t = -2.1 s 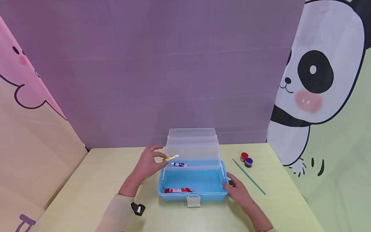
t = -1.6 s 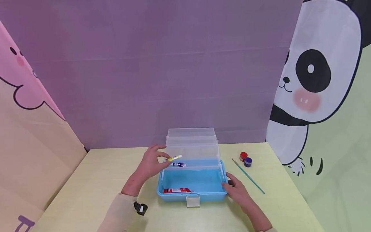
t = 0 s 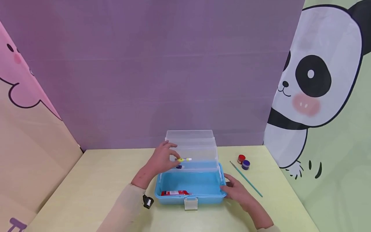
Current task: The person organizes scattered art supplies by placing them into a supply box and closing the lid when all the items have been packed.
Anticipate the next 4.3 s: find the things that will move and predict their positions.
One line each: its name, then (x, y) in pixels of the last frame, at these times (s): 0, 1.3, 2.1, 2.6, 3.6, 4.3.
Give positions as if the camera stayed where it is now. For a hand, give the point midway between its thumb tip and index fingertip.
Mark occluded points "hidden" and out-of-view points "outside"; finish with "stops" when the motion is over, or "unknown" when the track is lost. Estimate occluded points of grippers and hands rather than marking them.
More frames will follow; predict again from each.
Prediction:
yellow paint tube: (184, 159) (191, 161) (193, 168) stops
left hand: (175, 160) (183, 161) (183, 158) (178, 157) (146, 165) (125, 181)

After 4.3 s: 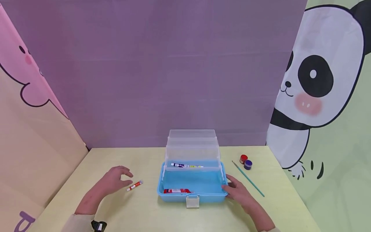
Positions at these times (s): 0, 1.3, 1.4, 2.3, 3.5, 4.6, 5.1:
orange paint tube: (135, 186) (135, 186) (136, 185) (138, 183) (144, 164) (163, 154) (171, 152)
left hand: (129, 178) (127, 189) (127, 189) (128, 186) (135, 167) (152, 156) (161, 155)

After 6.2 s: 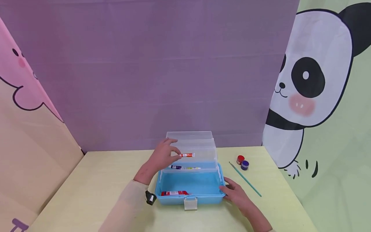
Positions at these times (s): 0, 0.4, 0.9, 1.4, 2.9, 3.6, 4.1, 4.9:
left hand: (176, 156) (179, 155) (180, 155) (182, 151) (161, 160) (157, 169) (157, 174) (157, 177)

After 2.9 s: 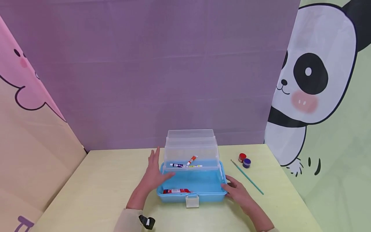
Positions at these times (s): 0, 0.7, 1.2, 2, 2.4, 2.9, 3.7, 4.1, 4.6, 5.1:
left hand: (162, 158) (158, 167) (159, 173) (158, 176) (158, 178) stops
right hand: (216, 178) (217, 178) (217, 178) (217, 179) (216, 178) (217, 179) (216, 178) (217, 176) (222, 164) (226, 152)

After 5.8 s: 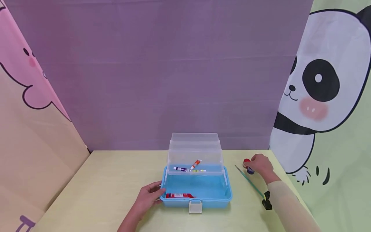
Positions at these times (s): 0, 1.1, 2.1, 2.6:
purple paint pot: (250, 171) (251, 169) (241, 159) (232, 151)
right hand: (242, 163) (246, 170) (235, 161) (226, 153)

